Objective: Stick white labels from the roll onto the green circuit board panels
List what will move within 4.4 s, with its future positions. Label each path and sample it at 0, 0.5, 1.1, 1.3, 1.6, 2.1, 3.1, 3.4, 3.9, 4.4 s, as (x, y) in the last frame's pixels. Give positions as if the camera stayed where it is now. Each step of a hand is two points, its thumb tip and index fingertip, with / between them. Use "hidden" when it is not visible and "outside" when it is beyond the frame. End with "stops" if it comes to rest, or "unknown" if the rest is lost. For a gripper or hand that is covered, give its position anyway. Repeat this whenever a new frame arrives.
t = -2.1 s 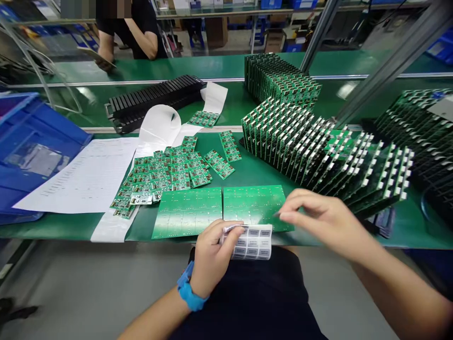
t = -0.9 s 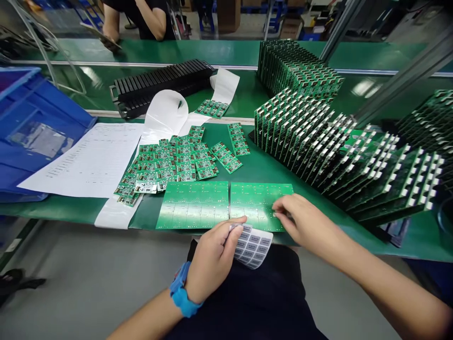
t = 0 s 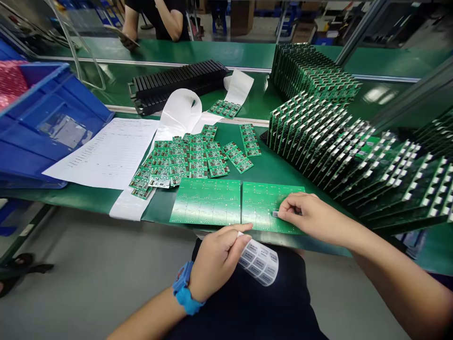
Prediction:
sheet of white labels: (258, 261) (250, 252) (237, 242) (235, 248) (236, 249) (232, 249) (239, 265) (229, 263) (221, 255) (214, 258)
left hand: (245, 236)/(246, 253) (230, 236)/(238, 232) (231, 235)/(223, 218) (230, 235)/(229, 227) (227, 231)/(227, 236) (222, 232)/(226, 233) (246, 253)/(241, 246) (219, 243)/(229, 240) (201, 235)/(204, 254) (194, 238)/(207, 240)
right hand: (279, 211)/(283, 220) (272, 207)/(263, 199) (258, 220)/(255, 211) (242, 237)/(245, 240) (243, 240)/(235, 228) (244, 231)/(241, 236) (251, 207)/(252, 201) (235, 204)/(226, 197) (229, 213)/(223, 212) (217, 202)/(222, 209)

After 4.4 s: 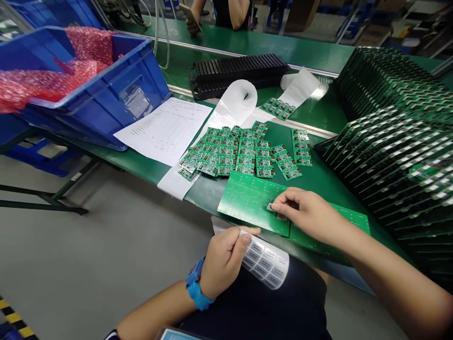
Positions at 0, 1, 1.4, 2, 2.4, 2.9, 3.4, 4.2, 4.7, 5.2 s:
sheet of white labels: (265, 261) (238, 234) (239, 242) (238, 246) (234, 246) (233, 241) (232, 241) (238, 236) stops
left hand: (246, 234)/(255, 239) (227, 235)/(221, 216) (233, 228)/(228, 222) (229, 224)/(232, 229) (221, 226)/(228, 224) (213, 222)/(227, 218) (212, 220)/(228, 216) (219, 218)/(230, 210) stops
right hand: (273, 204)/(276, 212) (256, 203)/(248, 196) (248, 225)/(245, 215) (248, 228)/(250, 232) (241, 196)/(245, 205) (233, 192)/(228, 184) (229, 196)/(223, 196) (236, 173)/(239, 180) (239, 173)/(240, 169) (247, 177)/(243, 168)

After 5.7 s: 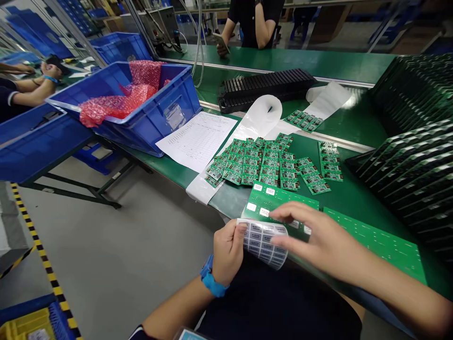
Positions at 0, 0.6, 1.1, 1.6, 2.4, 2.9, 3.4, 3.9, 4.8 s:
sheet of white labels: (263, 243) (275, 249) (279, 260) (278, 257) (280, 255) (289, 266) (305, 285) stops
left hand: (243, 223)/(254, 223) (262, 227)/(265, 231) (275, 238)/(279, 237) (274, 236)/(278, 236) (264, 227)/(275, 230) (267, 231)/(274, 249) (296, 249)/(304, 254) (296, 247)/(303, 248) (295, 243)/(296, 256)
right hand: (273, 230)/(271, 218) (281, 240)/(273, 226) (290, 192)/(293, 199) (294, 191)/(291, 183) (300, 199)/(293, 196) (295, 216)/(297, 226) (312, 202)/(317, 210) (320, 201)/(322, 208) (338, 210)/(330, 200)

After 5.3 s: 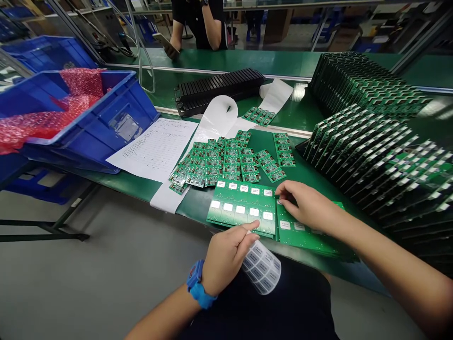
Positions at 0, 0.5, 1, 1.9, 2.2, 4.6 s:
sheet of white labels: (261, 267) (258, 250) (265, 251) (281, 272) (283, 270) hidden
left hand: (253, 234)/(257, 245) (246, 237)/(252, 228) (252, 234)/(260, 233) (289, 256)/(288, 259) (286, 252)/(286, 256) unknown
right hand: (284, 199)/(278, 198) (264, 241)/(267, 248) (277, 242)/(272, 236) (296, 199)/(298, 206) (304, 198)/(302, 191) unknown

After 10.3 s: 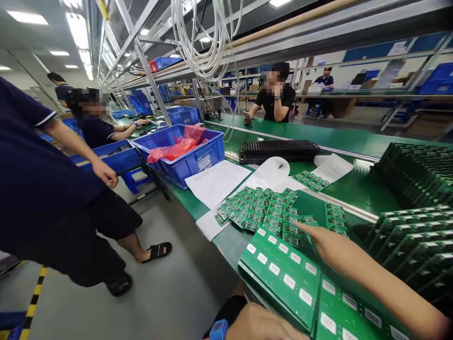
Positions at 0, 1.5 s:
green circuit board panel: (365, 318) (307, 273)
right hand: (321, 244)/(297, 229) (308, 299)/(309, 258)

